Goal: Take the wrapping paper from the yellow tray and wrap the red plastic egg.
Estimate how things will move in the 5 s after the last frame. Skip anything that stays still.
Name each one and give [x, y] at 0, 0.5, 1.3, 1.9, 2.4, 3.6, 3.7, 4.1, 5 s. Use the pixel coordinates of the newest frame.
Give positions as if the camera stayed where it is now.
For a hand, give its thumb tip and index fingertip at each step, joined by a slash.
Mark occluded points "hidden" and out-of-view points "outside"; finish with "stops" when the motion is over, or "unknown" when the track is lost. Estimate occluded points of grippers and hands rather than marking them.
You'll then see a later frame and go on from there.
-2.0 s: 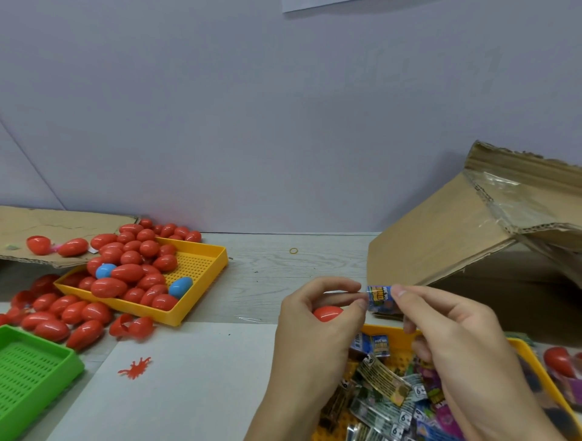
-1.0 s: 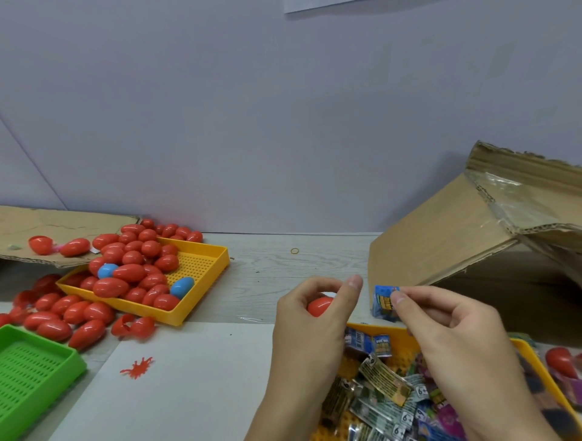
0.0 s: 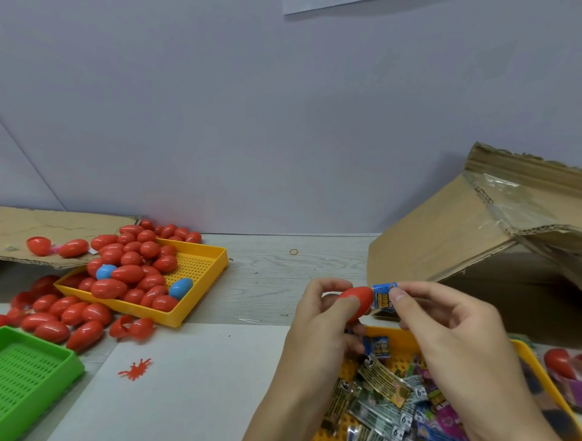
red plastic egg: [357, 300] [358, 300] [369, 300] [367, 301] [366, 301] [365, 302] [365, 303] [360, 303] [370, 304]
blue printed wrapper sleeve: [385, 299] [380, 296] [387, 300] [384, 298] [382, 298] [378, 290] [377, 290] stops
left hand: [366, 300]/[367, 290] [374, 301]/[373, 287] [385, 302]/[372, 285] [386, 316]/[369, 285] [387, 313]/[369, 285] [372, 291]/[375, 289] [368, 290]/[370, 291] [379, 296]/[357, 293] [356, 278]/[382, 292]
right hand: [389, 290]/[389, 294] [385, 299]/[386, 299] [388, 287]/[392, 275] [394, 291]/[383, 290] [399, 293]/[388, 267] [351, 330]/[371, 261] [350, 331]/[370, 259] [355, 337]/[367, 270] [351, 327]/[368, 266]

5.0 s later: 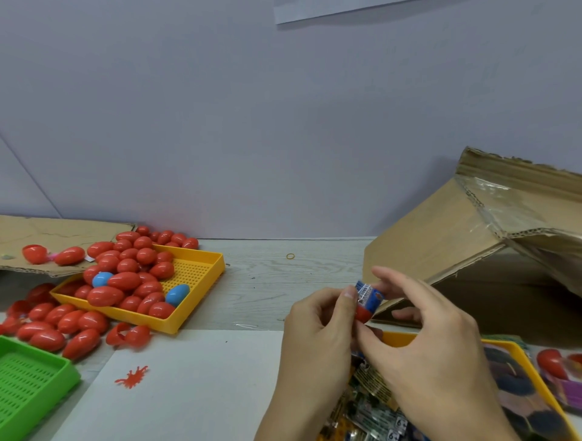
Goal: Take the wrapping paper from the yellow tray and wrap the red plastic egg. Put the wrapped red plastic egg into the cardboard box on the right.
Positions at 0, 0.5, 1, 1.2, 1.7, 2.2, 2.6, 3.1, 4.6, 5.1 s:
red plastic egg: [365, 308] [367, 310] [358, 299] [356, 300] [366, 296] [352, 296] [363, 294] [357, 292] hidden hidden
blue printed wrapper sleeve: [368, 297] [370, 300] [357, 296] [354, 295] [367, 303] [353, 293] [365, 292] [357, 291] hidden hidden
left hand: [350, 283]/[376, 296] [360, 284]/[382, 306] [375, 291]/[383, 302] [376, 286]/[379, 290] [364, 282]/[393, 282] [339, 273]/[376, 294] [355, 274]/[364, 286] [347, 284]/[384, 302] [426, 209]/[429, 210] [91, 243]/[82, 240]
right hand: [346, 332]/[362, 270] [350, 331]/[359, 272] [354, 330]/[357, 273] [354, 330]/[357, 271] [351, 328]/[359, 268] [340, 328]/[350, 267] [352, 319]/[355, 276] [346, 315]/[359, 274] [310, 286]/[301, 287] unknown

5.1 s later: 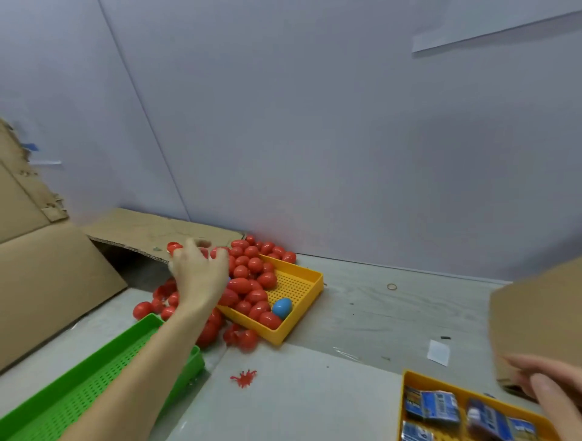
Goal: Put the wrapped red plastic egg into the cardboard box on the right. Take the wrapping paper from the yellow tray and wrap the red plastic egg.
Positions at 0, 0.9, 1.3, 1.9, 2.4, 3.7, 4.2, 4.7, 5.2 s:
red plastic egg: [212, 258] [212, 258] [212, 258] [296, 258] [404, 259] [467, 333] [568, 381] outside [569, 358]
left hand: [222, 250]/[214, 246] [194, 256]/[192, 249] [194, 243]/[165, 241] [210, 247]/[207, 241] [413, 249]/[399, 258] [504, 339]/[462, 318] [557, 390]/[577, 363] outside/[581, 353] [576, 368]/[552, 341]

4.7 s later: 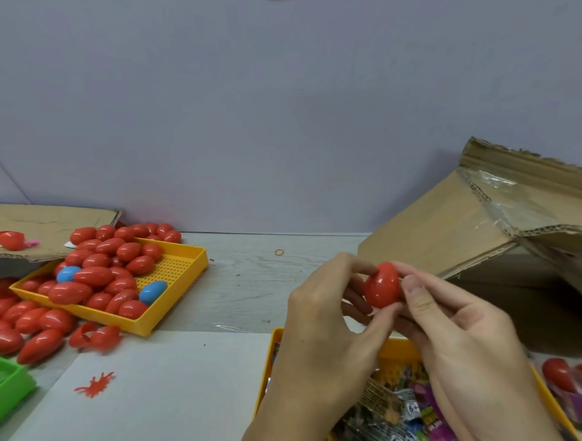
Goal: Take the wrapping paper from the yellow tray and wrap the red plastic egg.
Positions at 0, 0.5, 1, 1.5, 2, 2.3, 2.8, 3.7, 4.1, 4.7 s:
red plastic egg: [382, 286] [373, 278] [363, 284] [333, 270] [287, 262] [291, 262] [298, 264] [324, 292] [331, 301] [332, 303]
yellow printed wrapper sleeve: [380, 398] [380, 398] [380, 398] [380, 398] [380, 398] [362, 394] [363, 391] [384, 315] [386, 307] [384, 303]
left hand: [406, 303]/[396, 275] [395, 290]/[379, 270] [349, 265]/[396, 287] [325, 267]/[365, 272] [299, 255]/[288, 257] [301, 254]/[288, 256] [309, 256]/[296, 260] [358, 291]/[357, 300] [373, 285]/[375, 296] [370, 285]/[374, 296]
right hand: [411, 288]/[389, 252] [398, 290]/[388, 255] [380, 300]/[374, 280] [401, 279]/[399, 262] [366, 361]/[345, 368] [327, 388]/[330, 367] [342, 386]/[344, 387] [387, 293]/[376, 309] [404, 292]/[381, 294] [401, 290]/[385, 276]

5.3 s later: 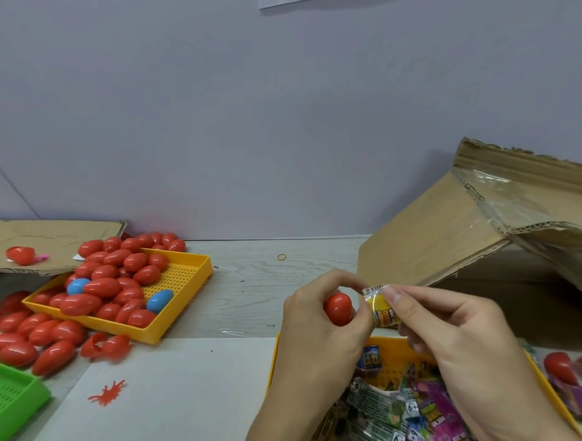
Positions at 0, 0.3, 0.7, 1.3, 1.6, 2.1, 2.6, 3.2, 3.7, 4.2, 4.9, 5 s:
red plastic egg: [338, 308] [336, 306] [337, 300] [363, 296] [370, 299] [372, 301] [374, 304] [374, 307] [371, 305] [372, 306] [378, 312] [375, 311]
yellow printed wrapper sleeve: [381, 306] [380, 311] [393, 299] [393, 292] [394, 291] [391, 292] [391, 294] [390, 298] [385, 295] [384, 293] [383, 295] [379, 291]
left hand: [379, 296]/[378, 287] [369, 289]/[376, 288] [367, 291]/[372, 286] [389, 298]/[376, 279] [376, 305]/[371, 280] [385, 300]/[385, 286] [386, 304]/[383, 288] [388, 308]/[388, 292] [388, 296]/[390, 281] [392, 304]/[386, 289] [379, 289]/[390, 283] [371, 287]/[387, 288]
right hand: [402, 299]/[379, 275] [393, 300]/[373, 279] [405, 288]/[394, 264] [410, 282]/[398, 260] [404, 282]/[399, 275] [397, 286]/[402, 267] [394, 291]/[394, 290] [392, 294]/[391, 295] [387, 296]/[383, 294] [397, 296]/[390, 275] [389, 302]/[382, 296] [382, 307]/[377, 284]

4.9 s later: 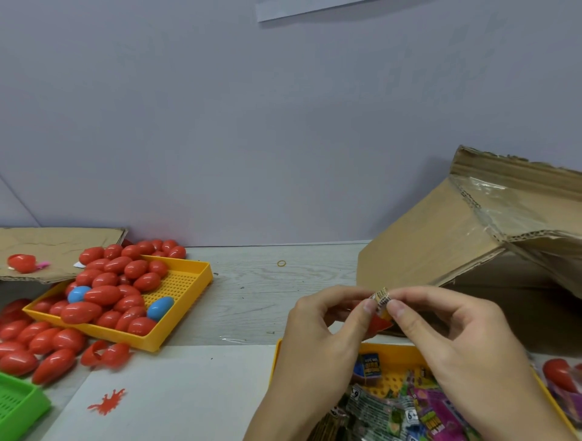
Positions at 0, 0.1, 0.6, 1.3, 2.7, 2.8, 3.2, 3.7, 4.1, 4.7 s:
red plastic egg: [377, 319] [374, 319] [367, 306] [379, 304] [373, 310] [374, 312] [379, 293] [374, 296] [363, 299] [371, 296]
yellow printed wrapper sleeve: [382, 303] [377, 299] [374, 289] [386, 292] [376, 298] [376, 300] [379, 298] [375, 303] [355, 300] [373, 289]
left hand: [377, 296]/[389, 291] [370, 295]/[385, 296] [358, 280]/[376, 289] [393, 302]/[381, 292] [361, 277]/[396, 297] [366, 279]/[400, 303] [370, 279]/[391, 320] [364, 283]/[396, 297] [379, 284]/[393, 301] [362, 278]/[393, 306]
right hand: [388, 309]/[381, 304] [381, 315]/[376, 292] [362, 329]/[370, 273] [367, 333]/[375, 265] [357, 340]/[369, 274] [358, 341]/[366, 277] [364, 334]/[373, 276] [361, 338]/[365, 281] [359, 336]/[363, 278] [359, 323]/[382, 261]

